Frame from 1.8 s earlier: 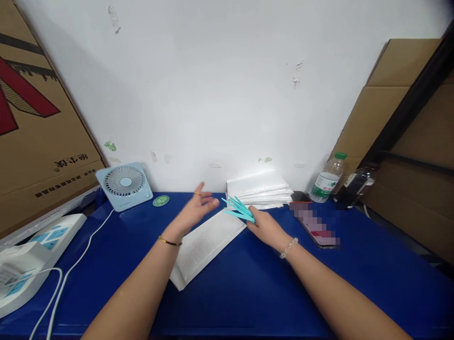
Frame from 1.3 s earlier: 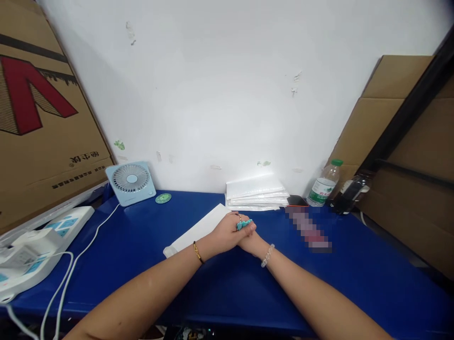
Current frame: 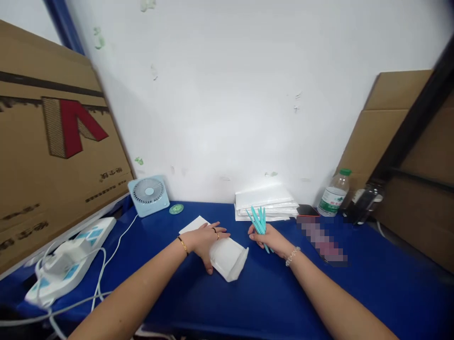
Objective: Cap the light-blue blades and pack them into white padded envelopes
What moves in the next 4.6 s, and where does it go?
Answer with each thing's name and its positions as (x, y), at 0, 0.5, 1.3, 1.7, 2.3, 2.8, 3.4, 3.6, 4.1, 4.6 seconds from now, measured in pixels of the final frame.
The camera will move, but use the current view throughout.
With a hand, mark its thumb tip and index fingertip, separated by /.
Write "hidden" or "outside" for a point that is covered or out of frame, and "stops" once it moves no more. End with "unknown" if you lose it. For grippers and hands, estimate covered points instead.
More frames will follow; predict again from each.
white padded envelope: (216, 248) (213, 229) (220, 257) (216, 255) (215, 254) (207, 259) (215, 257) (235, 251) (259, 244) (266, 260)
bunch of light-blue blades: (260, 226) (261, 238) (263, 251) (259, 248) (260, 254) (251, 254) (257, 229) (258, 202) (266, 201) hidden
left hand: (209, 274)/(232, 236) (229, 245)/(234, 230) (243, 278)/(252, 240) (240, 272)/(249, 238) (243, 270)/(248, 235) (245, 273)/(248, 233) (241, 214)/(239, 218) (234, 196)/(235, 198) (235, 194)/(234, 192) (254, 226)/(255, 213)
right hand: (251, 236)/(250, 234) (272, 246)/(269, 246) (272, 246)/(269, 247) (268, 241)/(265, 241) (266, 265)/(255, 233) (270, 234)/(262, 229) (262, 240)/(267, 220) (268, 214)/(273, 193) (284, 196)/(281, 180) (289, 197)/(287, 188)

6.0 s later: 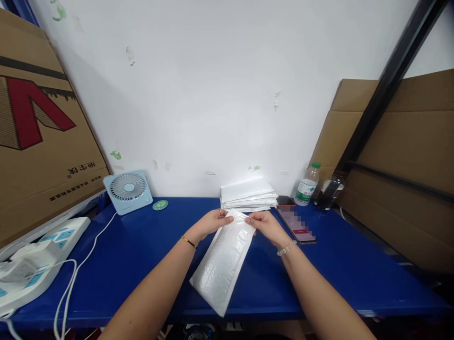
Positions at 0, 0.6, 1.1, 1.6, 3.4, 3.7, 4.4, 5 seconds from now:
white padded envelope: (223, 263) (199, 203) (191, 204) (198, 203) stops
white padded envelope: hidden hidden hidden hidden (183, 219) (186, 227) (177, 227) (177, 227)
left hand: (235, 221)/(233, 222) (200, 198)/(202, 190) (223, 204)/(220, 189) (227, 195)/(233, 190) (152, 226)/(159, 219) (188, 234)/(188, 229) (227, 228)/(222, 229) (232, 235)/(227, 235)
right hand: (247, 218)/(247, 224) (238, 233)/(235, 227) (238, 235)/(234, 229) (275, 205)/(265, 207) (242, 257)/(230, 236) (250, 224)/(246, 222) (256, 230)/(259, 230) (249, 232)/(251, 233)

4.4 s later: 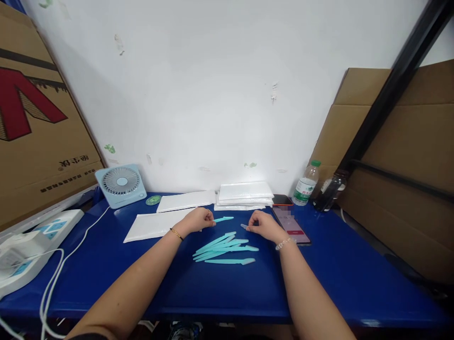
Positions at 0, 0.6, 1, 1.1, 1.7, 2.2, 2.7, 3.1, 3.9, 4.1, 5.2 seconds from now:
light-blue blade: hidden hidden hidden hidden hidden (219, 255) (219, 255) (219, 255) (220, 228) hidden hidden
light-blue blade: hidden hidden (213, 247) (216, 245) (220, 232) hidden hidden hidden hidden hidden hidden
left hand: (216, 227)/(211, 228) (221, 234)/(216, 234) (222, 243)/(219, 240) (221, 244)/(219, 244) (226, 238)/(222, 233) (219, 230)/(217, 230) (223, 241)/(220, 242) (224, 238)/(219, 231) (228, 235)/(226, 227) (232, 256)/(229, 248) (231, 256)/(228, 244)
right hand: (247, 229)/(250, 230) (239, 232)/(241, 233) (241, 230)/(242, 231) (236, 233)/(238, 235) (243, 242)/(245, 237) (245, 229)/(248, 229) (236, 241)/(238, 239) (242, 239)/(243, 235) (249, 224)/(249, 224) (251, 238)/(252, 236) (251, 216)/(250, 218)

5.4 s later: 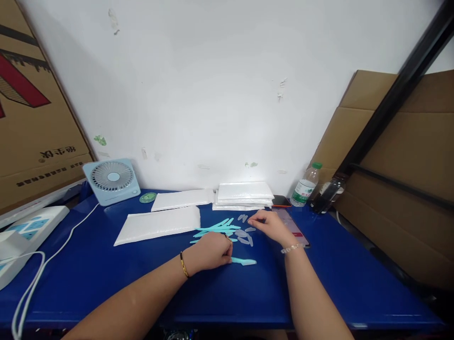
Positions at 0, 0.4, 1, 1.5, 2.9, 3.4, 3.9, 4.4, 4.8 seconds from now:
light-blue blade: (233, 261) (228, 233) (217, 226) hidden (220, 218) (221, 249) (220, 255) stops
light-blue blade: hidden hidden hidden hidden hidden hidden (222, 241) (223, 248) (218, 252)
small clear blade cap: hidden (244, 230) (251, 217) hidden (241, 217) (240, 254) stops
left hand: (231, 259)/(228, 258) (226, 236)/(223, 239) (218, 229)/(217, 227) (219, 233)/(218, 232) (213, 221)/(214, 224) (215, 251)/(216, 250) (214, 240)/(213, 243) (223, 248)/(221, 248) (217, 238)/(217, 237)
right hand: (250, 221)/(249, 224) (244, 230)/(244, 231) (253, 219)/(250, 219) (243, 235)/(242, 234) (244, 218)/(242, 218) (245, 238)/(246, 237) (245, 244)/(245, 242) (241, 245)/(241, 245) (243, 237)/(243, 238)

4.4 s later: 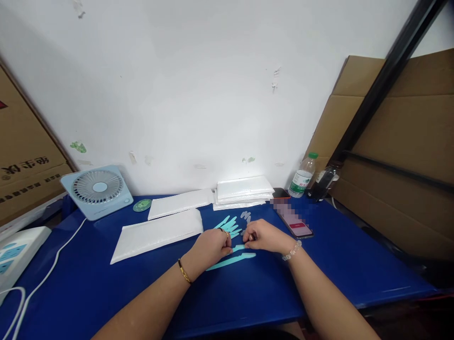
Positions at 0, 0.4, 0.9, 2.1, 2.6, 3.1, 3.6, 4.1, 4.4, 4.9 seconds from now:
light-blue blade: hidden hidden hidden hidden hidden hidden (226, 227) (227, 223) (228, 224) (228, 239)
small clear blade cap: hidden hidden hidden hidden hidden hidden (252, 213) (247, 213) (246, 215) (244, 237)
left hand: (230, 249)/(228, 249) (222, 240)/(222, 238) (221, 234)/(221, 237) (230, 245)/(227, 244) (222, 232)/(221, 235) (217, 232)/(218, 237) (223, 229)/(224, 231) (226, 229)/(225, 230) (226, 229)/(226, 230) (225, 234)/(224, 234)
right hand: (248, 244)/(248, 244) (249, 235)/(249, 236) (245, 236)/(244, 235) (243, 242)/(241, 241) (259, 238)/(256, 237) (257, 244)/(249, 242) (252, 213)/(250, 209) (252, 210)/(251, 210) (251, 208)/(252, 213) (252, 220)/(256, 224)

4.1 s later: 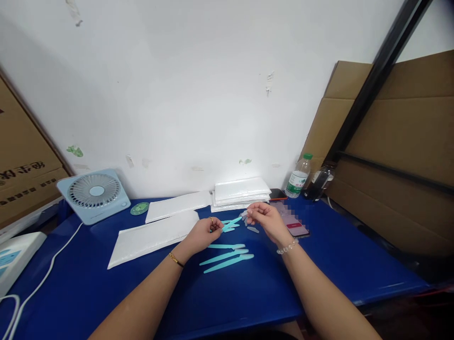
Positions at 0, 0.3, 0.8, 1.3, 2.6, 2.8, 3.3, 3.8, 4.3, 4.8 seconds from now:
light-blue blade: (225, 225) (226, 225) (226, 240) stops
light-blue blade: hidden hidden hidden hidden (226, 222) (227, 222) (223, 234) (223, 234) hidden hidden
small clear blade cap: (244, 214) (243, 216) (241, 238) stops
left hand: (223, 230)/(223, 231) (224, 230)/(223, 231) (222, 235)/(222, 235) (216, 228)/(214, 234) (223, 224)/(220, 230) (223, 224)/(221, 231) (215, 229)/(215, 229) (214, 222)/(212, 227) (220, 225)/(218, 231) (214, 227)/(213, 228)
right hand: (249, 211)/(248, 211) (248, 209)/(249, 214) (250, 221)/(254, 225) (253, 234)/(249, 230) (245, 211)/(247, 213) (240, 217)/(242, 219) (248, 223)/(246, 223) (244, 220)/(243, 224) (239, 223)/(238, 227) (247, 219)/(245, 222)

